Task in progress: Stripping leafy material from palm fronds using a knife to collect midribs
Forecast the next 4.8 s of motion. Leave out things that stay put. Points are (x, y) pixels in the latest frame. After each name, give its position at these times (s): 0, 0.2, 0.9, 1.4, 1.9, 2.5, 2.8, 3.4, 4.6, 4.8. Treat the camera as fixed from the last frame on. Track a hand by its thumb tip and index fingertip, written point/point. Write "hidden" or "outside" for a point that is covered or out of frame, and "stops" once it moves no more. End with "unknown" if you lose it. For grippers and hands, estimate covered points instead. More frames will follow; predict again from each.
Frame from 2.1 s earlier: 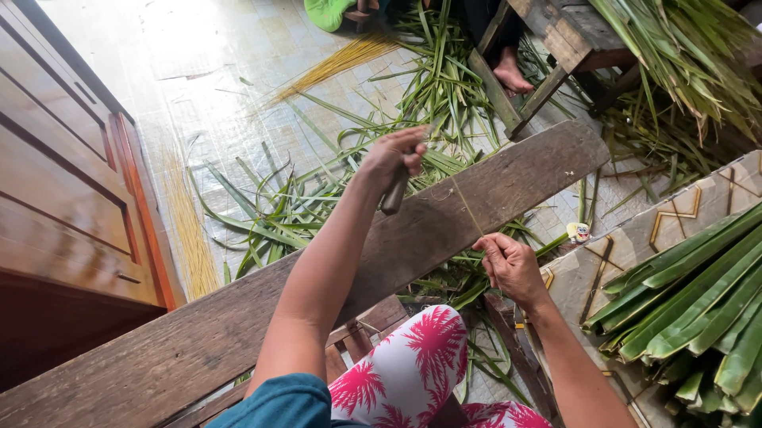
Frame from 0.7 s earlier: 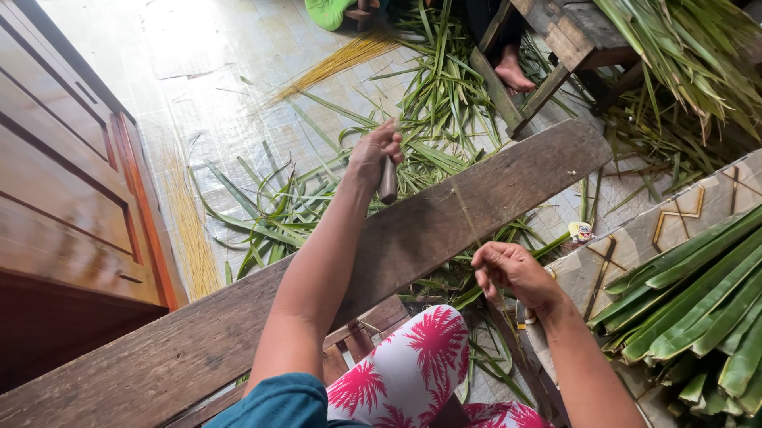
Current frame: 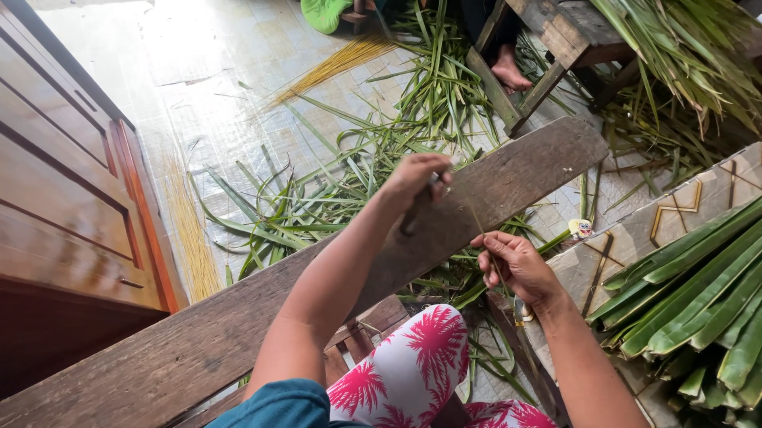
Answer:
knife with dark wooden handle: (420, 202) (410, 190) (453, 235) (440, 215) (423, 201) (377, 172) (399, 191) (451, 229) (444, 221) (437, 211)
thin palm leaf midrib: (474, 214) (472, 204) (484, 189) (478, 186) (469, 199) (439, 199) (480, 191) (484, 179) (479, 196) (476, 221)
left hand: (446, 164)/(447, 162) (430, 151)/(433, 147) (484, 219)/(489, 216) (471, 197)/(474, 193) (453, 177)/(459, 174) (390, 141)/(395, 138) (422, 159)/(427, 154) (482, 207)/(487, 205) (472, 191)/(478, 187) (455, 172)/(460, 168)
right hand: (486, 239)/(476, 242) (486, 240)/(477, 240) (493, 230)/(482, 232) (492, 231)/(481, 232) (485, 236)/(475, 239) (475, 248)/(466, 254) (490, 234)/(479, 235) (495, 231)/(483, 235) (495, 259)/(489, 268) (497, 275)/(493, 283)

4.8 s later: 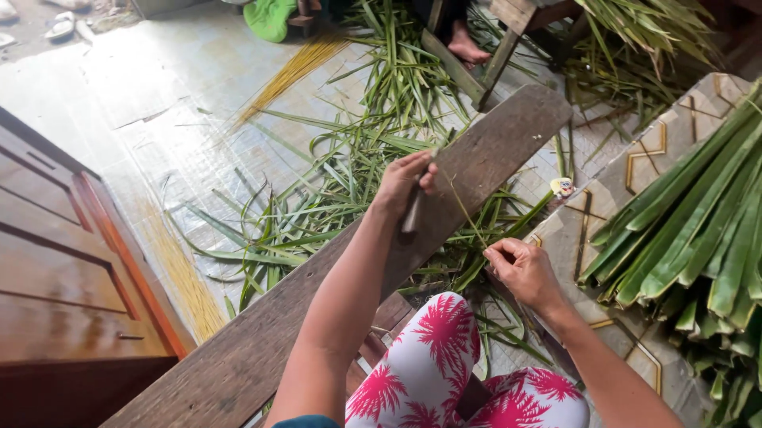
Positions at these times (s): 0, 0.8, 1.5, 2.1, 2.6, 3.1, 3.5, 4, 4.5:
knife with dark wooden handle: (419, 197) (448, 226) (448, 226) (384, 186) (429, 216) (445, 225) stops
thin palm leaf midrib: (458, 200) (480, 161) (483, 158) (449, 191) (484, 156) (477, 153) (474, 156) stops
left hand: (429, 156)/(433, 151) (479, 198)/(487, 190) (479, 198)/(486, 191) (392, 144)/(393, 136) (457, 181)/(463, 170) (473, 194)/(479, 186) (476, 196)/(481, 190) (479, 203)/(485, 198) (481, 206)/(484, 202)
right hand: (489, 248)/(487, 256) (495, 212)/(491, 216) (490, 215)/(487, 218) (477, 236)/(474, 240) (496, 212)/(492, 216) (492, 212)/(489, 213) stops

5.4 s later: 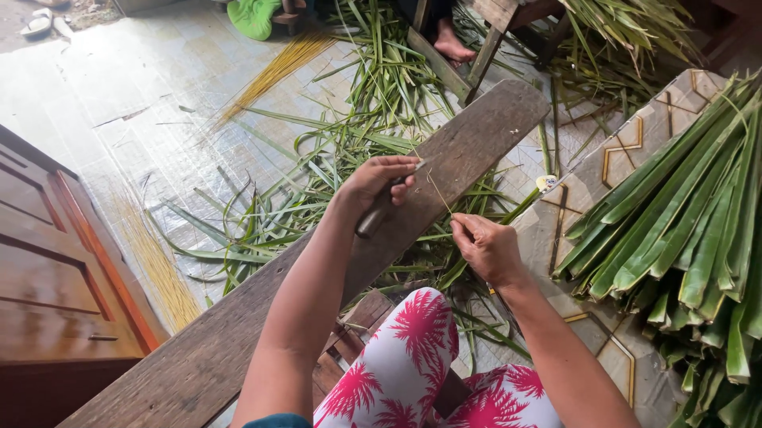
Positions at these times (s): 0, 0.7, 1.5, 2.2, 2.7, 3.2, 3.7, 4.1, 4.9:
knife with dark wooden handle: (386, 200) (355, 186) (382, 197) (356, 183) (422, 230) (406, 211) (372, 191) (339, 173) (425, 227)
thin palm leaf midrib: (429, 178) (435, 176) (430, 178) (434, 175) (451, 160) (441, 162) (429, 178) (429, 179) (448, 159)
left hand: (413, 168)/(419, 162) (370, 142)/(373, 137) (403, 162)/(410, 154) (365, 132)/(369, 130) (454, 202)/(462, 195) (436, 183)/(444, 176) (390, 151)/(396, 142) (343, 129)/(344, 120) (454, 196)/(464, 188)
right hand: (452, 220)/(451, 219) (457, 222)/(456, 221) (458, 221)/(456, 219) (455, 222)/(452, 220) (469, 210)/(469, 208) (463, 214)/(463, 209) (455, 223)/(454, 218) (454, 225)/(452, 220) (477, 205)/(471, 209)

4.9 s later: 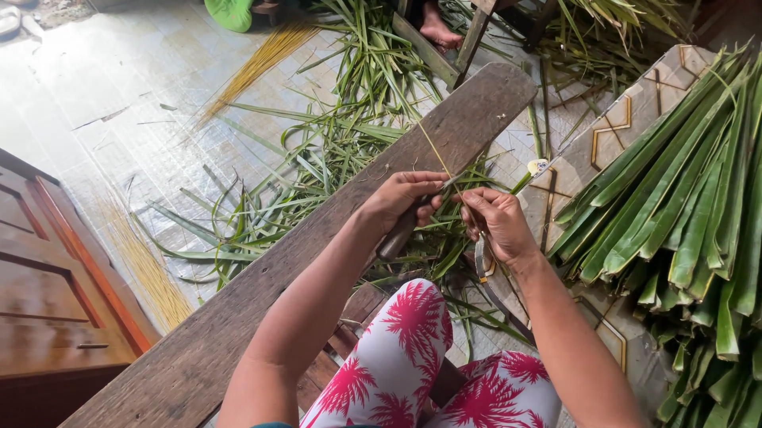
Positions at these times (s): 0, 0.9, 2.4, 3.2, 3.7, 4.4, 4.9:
knife with dark wooden handle: (412, 219) (405, 215) (397, 208) (359, 177) (408, 219) (362, 182) (410, 220)
thin palm leaf midrib: (432, 147) (432, 148) (424, 151) (422, 160) (432, 148) (422, 162) (431, 149)
left hand: (440, 185)/(450, 176) (433, 180)/(440, 173) (425, 176)/(435, 167) (365, 133)/(368, 121) (440, 190)/(448, 181) (376, 141)/(381, 132) (440, 191)/(450, 182)
right hand: (464, 194)/(458, 198) (459, 195)/(458, 196) (452, 201)/(449, 195) (449, 206)/(447, 199) (455, 200)/(458, 192) (446, 208)/(448, 201) (456, 200)/(459, 194)

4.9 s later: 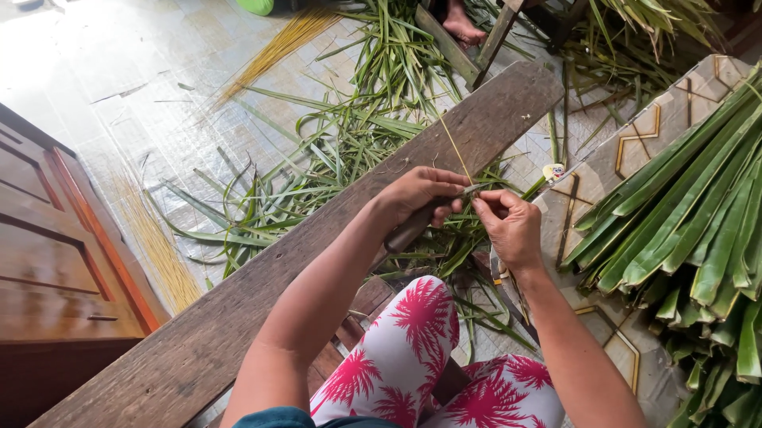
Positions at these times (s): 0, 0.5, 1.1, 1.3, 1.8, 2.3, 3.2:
knife with dark wooden handle: (426, 218) (393, 189) (431, 223) (431, 219) (370, 180) (428, 222) (432, 214)
thin palm leaf midrib: (454, 147) (442, 165) (461, 148) (457, 150) (429, 173) (455, 147) (463, 138)
left hand: (460, 190)/(470, 182) (416, 150)/(422, 141) (462, 194)/(471, 184) (464, 195)/(472, 188) (386, 134)/(389, 124) (464, 189)/(472, 181) (462, 181)/(469, 173)
right hand: (475, 201)/(478, 194) (464, 210)/(465, 203) (484, 197)/(480, 200) (479, 199)/(477, 204) (461, 218)/(459, 218) (480, 198)/(474, 200) (482, 194)/(480, 195)

